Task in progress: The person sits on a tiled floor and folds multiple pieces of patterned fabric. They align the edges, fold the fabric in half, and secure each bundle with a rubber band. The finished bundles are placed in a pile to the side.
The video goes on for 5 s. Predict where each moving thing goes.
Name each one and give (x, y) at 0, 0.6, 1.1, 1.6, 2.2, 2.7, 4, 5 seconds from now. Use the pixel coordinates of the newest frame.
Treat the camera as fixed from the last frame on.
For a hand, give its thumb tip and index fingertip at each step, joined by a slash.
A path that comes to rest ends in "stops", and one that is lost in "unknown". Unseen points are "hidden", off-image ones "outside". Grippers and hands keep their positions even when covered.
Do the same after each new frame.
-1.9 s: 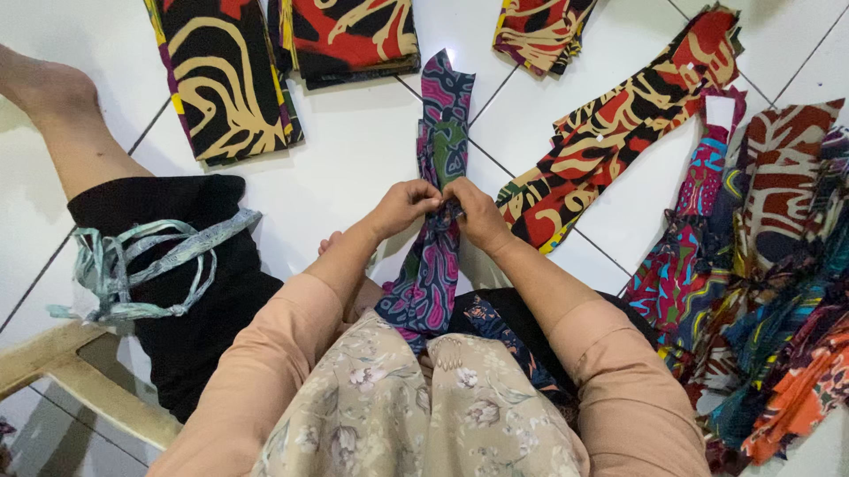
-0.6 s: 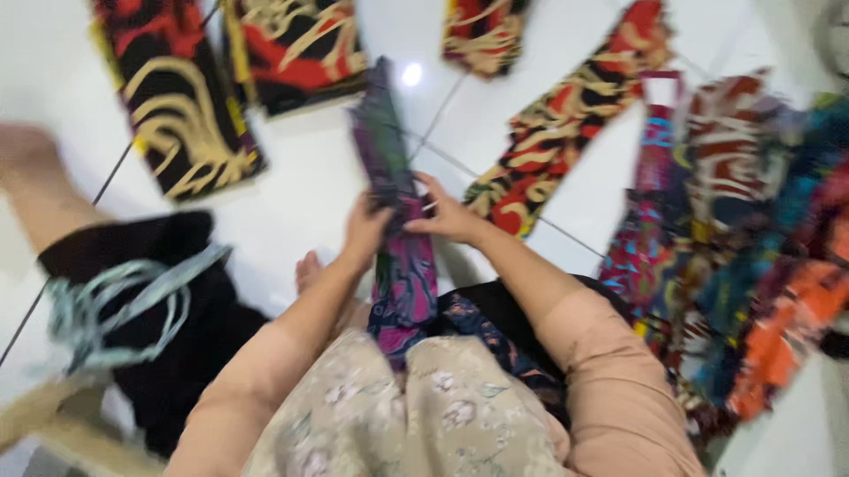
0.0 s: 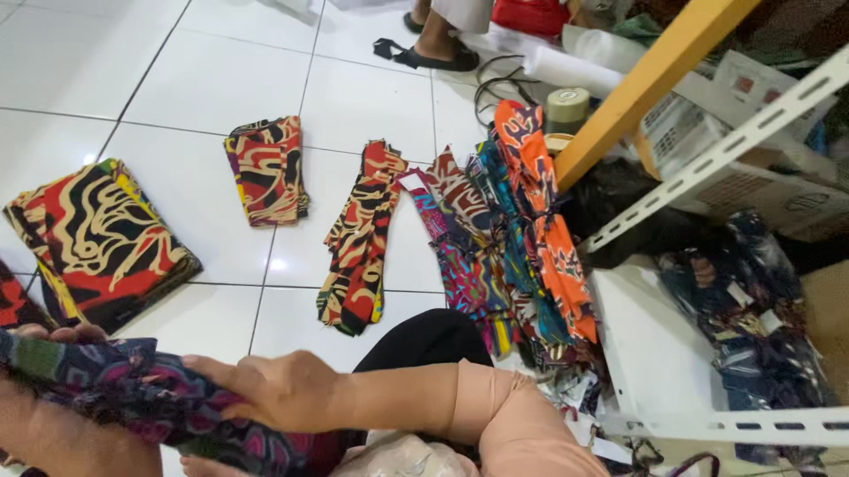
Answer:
purple, pink and green fabric bundle: (139, 395) (443, 191) (476, 246) stops
wide red, black and tan fabric: (103, 241) (103, 241) (103, 241) (103, 241) (92, 228) (227, 360) (253, 356) (308, 316)
black fabric with tan swirls and red end: (16, 305) (16, 305) (16, 305) (16, 305) (16, 305) (16, 305) (25, 389) (248, 350)
left hand: (3, 380)/(49, 356) (204, 332)/(195, 297) (214, 364)/(221, 349) (144, 381)/(86, 372) (145, 381)/(95, 370) (148, 376)/(96, 363) (114, 407)/(110, 399) (256, 375)/(221, 352)
right hand: (217, 434)/(188, 354) (464, 258)/(478, 236) (458, 252)/(470, 233) (227, 296)/(229, 283) (164, 226)/(181, 224) (298, 344)/(299, 333) (255, 332)/(246, 349) (309, 331)/(295, 297)

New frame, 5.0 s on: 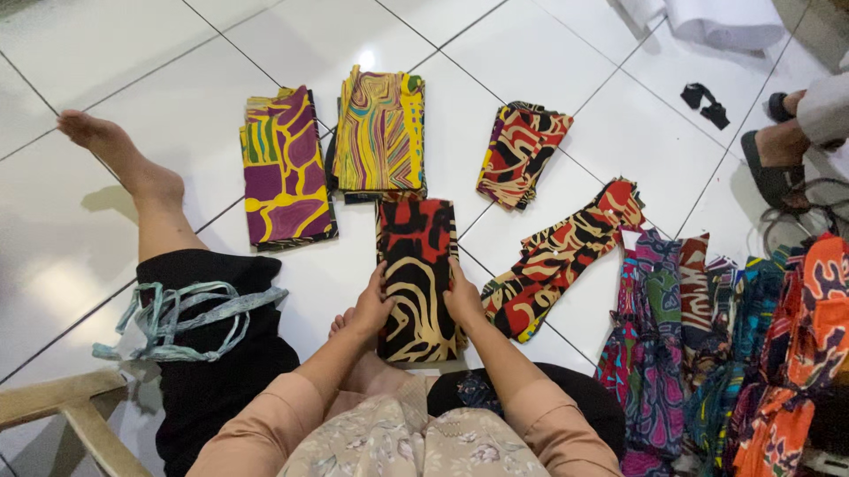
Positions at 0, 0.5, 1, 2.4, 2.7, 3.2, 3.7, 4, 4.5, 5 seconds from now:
black fabric with tan swirls and red end: (415, 278) (419, 282) (421, 288) (416, 209) stops
small red, black and tan fabric pieces: (523, 155) (523, 155) (527, 150) (417, 268) stops
long red, black and tan fabric strips: (560, 258) (560, 258) (560, 258) (560, 258) (563, 259) (560, 262) (546, 263) (536, 261) (534, 261) (547, 251)
left hand: (395, 300)/(383, 265) (399, 298)/(388, 265) (402, 300)/(394, 275) (486, 417)/(507, 398) outside (499, 293)/(500, 287) (471, 306)/(465, 305) (481, 287)/(477, 292) (484, 285)/(479, 281) (520, 259)/(518, 246)
right hand: (448, 296)/(454, 261) (480, 202)/(486, 200) (504, 176)/(505, 177) (562, 270)/(556, 272) (544, 271)/(548, 274) (512, 306)/(518, 305) (534, 276)/(538, 287) (541, 280)/(538, 303) (536, 279)/(537, 301) (564, 278)/(556, 285)

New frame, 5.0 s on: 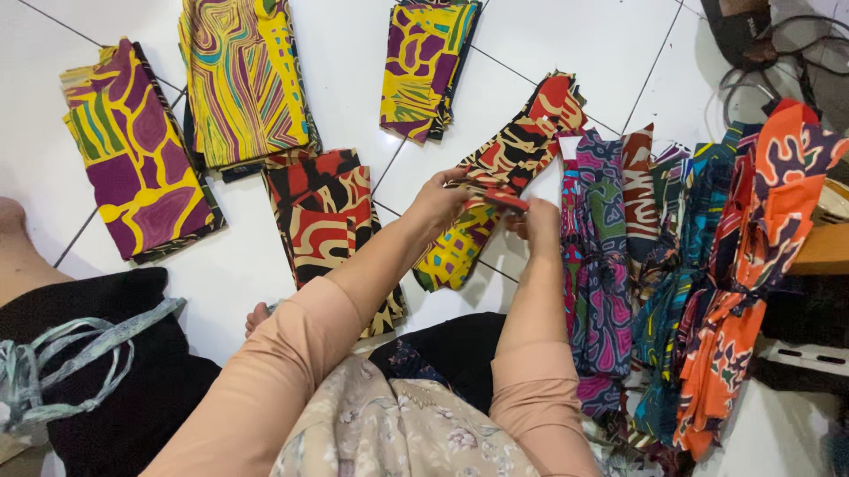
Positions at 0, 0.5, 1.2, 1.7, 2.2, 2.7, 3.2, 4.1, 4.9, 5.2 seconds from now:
long red, black and tan fabric strips: (504, 166) (502, 171) (479, 229) (331, 223) (324, 247) (260, 280) (336, 246) (344, 234) (324, 246) (333, 244)
left hand: (469, 191)/(466, 173) (455, 200)/(464, 209) (440, 306)/(455, 241) (354, 349)/(294, 304) (317, 338)/(306, 311) (284, 280)/(268, 247) (340, 274)/(327, 263) (323, 223)/(314, 219) (335, 254)/(331, 226) (362, 280)/(354, 243)
right hand: (529, 194)/(522, 203) (504, 214)/(485, 202) (510, 186)/(505, 174) (335, 202)/(328, 179) (317, 188)/(318, 169) (273, 237)/(250, 233) (338, 189)/(347, 166) (377, 227)/(379, 207) (322, 314)/(319, 288) (422, 306)/(421, 280)

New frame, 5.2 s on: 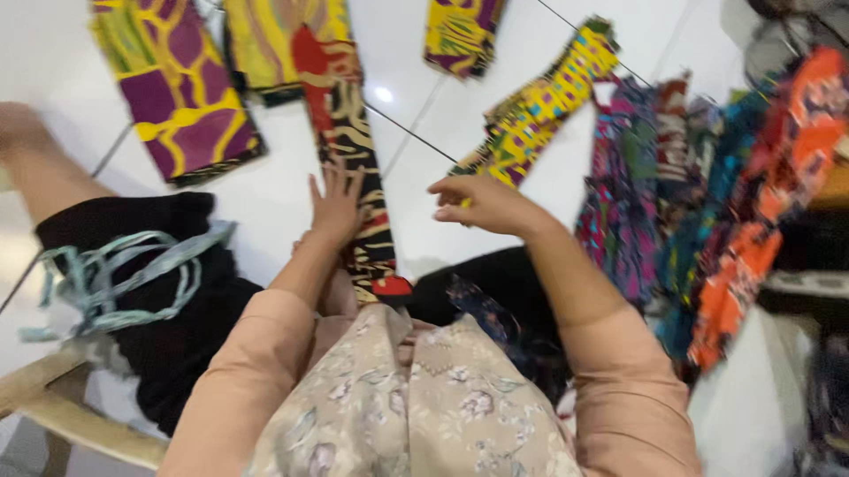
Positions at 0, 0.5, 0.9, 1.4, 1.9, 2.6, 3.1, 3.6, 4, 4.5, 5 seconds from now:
wide red, black and tan fabric: (356, 186) (364, 172) (369, 168) (353, 175) (246, 171) (305, 166) (296, 165) stops
long red, black and tan fabric strips: (345, 166) (351, 154) (357, 150) (339, 154) (217, 157) (296, 162) (284, 166) stops
dark navy floral fabric tie: hidden (478, 296) (541, 280) (748, 219) (378, 136) (330, 135) (344, 158) (303, 177) (321, 167) (326, 170) (335, 165)
dark navy floral fabric tie: hidden hidden (541, 280) (748, 219) (378, 136) (330, 135) (344, 158) (302, 177) (320, 167) (326, 170) (329, 168)
left hand: (370, 207)/(363, 169) (385, 214)/(387, 190) (388, 212)/(386, 194) (344, 182)/(328, 168) (256, 206)/(218, 163) (309, 176)/(284, 157) (298, 193)/(276, 174) (267, 200)/(265, 193) (221, 179)/(221, 183) (228, 190)/(225, 185) (218, 184)/(165, 165)
right hand: (446, 217)/(441, 196) (478, 286)/(487, 286) (551, 277)/(544, 273) (768, 203)/(757, 207) (307, 141)/(303, 128) (340, 202)/(344, 175) (357, 129)/(367, 130) (324, 178)/(324, 168) (367, 143)/(366, 144) (386, 132)/(390, 139) (388, 134)/(393, 142)

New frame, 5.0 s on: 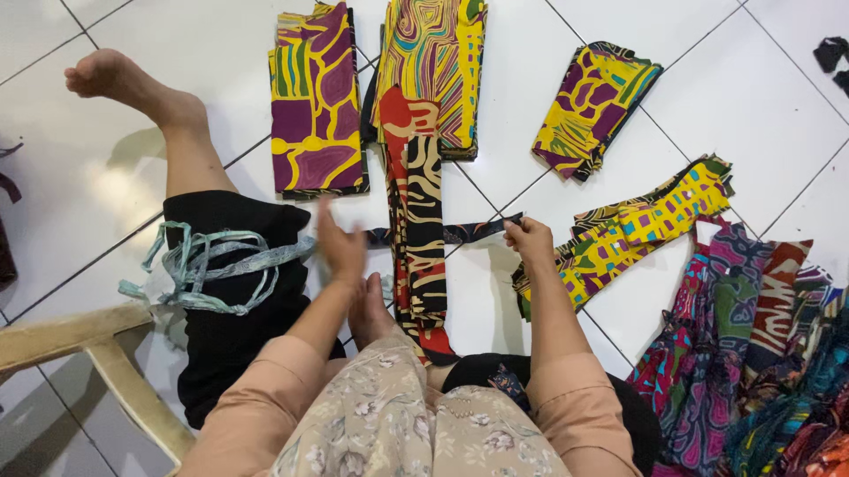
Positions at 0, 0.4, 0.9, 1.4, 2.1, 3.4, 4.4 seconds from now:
wide red, black and tan fabric: (422, 228) (422, 228) (422, 228) (422, 228) (422, 228) (443, 253) (440, 254)
long red, black and tan fabric strips: (409, 225) (409, 225) (409, 225) (409, 225) (409, 225) (437, 244) (436, 249)
dark navy floral fabric tie: (448, 233) (480, 230) (453, 227) (452, 231) (435, 227) (441, 251) (433, 252)
dark navy floral fabric tie: (444, 235) (392, 240) (392, 240) (392, 240) (392, 240) (605, 444) (576, 384)
left hand: (358, 222)/(329, 197) (476, 226)/(469, 220) (456, 232)/(454, 224) (394, 232)/(389, 232) (421, 215)/(419, 225) (442, 244)/(449, 244) (428, 229)/(430, 236)
right hand: (506, 222)/(508, 231) (498, 220)/(497, 227) (465, 238)/(464, 232) (467, 232)/(463, 230) (461, 237)/(459, 227) outside (446, 268)/(446, 260)

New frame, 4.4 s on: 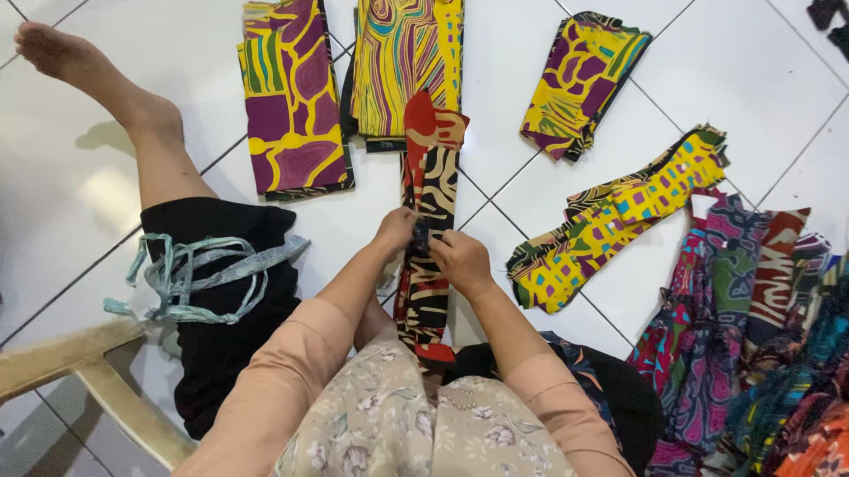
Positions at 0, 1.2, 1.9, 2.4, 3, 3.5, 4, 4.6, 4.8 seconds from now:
dark navy floral fabric tie: (421, 236) (427, 237) (439, 248) (431, 243) (430, 219) (431, 239) (436, 241) (438, 240) (431, 228)
left hand: (415, 212)/(418, 218) (420, 247)/(416, 250) (435, 254)/(439, 241) (434, 243)/(436, 242) (423, 250)/(417, 207) (427, 248)/(424, 221) (432, 247)/(430, 233) (419, 247)/(414, 242) (413, 243)/(407, 226)
right hand: (433, 253)/(432, 244) (443, 245)/(442, 236) (443, 247)/(448, 257) (454, 233)/(452, 226) (437, 244)/(440, 244) (436, 249)/(435, 242) (441, 243)/(439, 249) (452, 235)/(458, 231) (425, 230)/(445, 236)

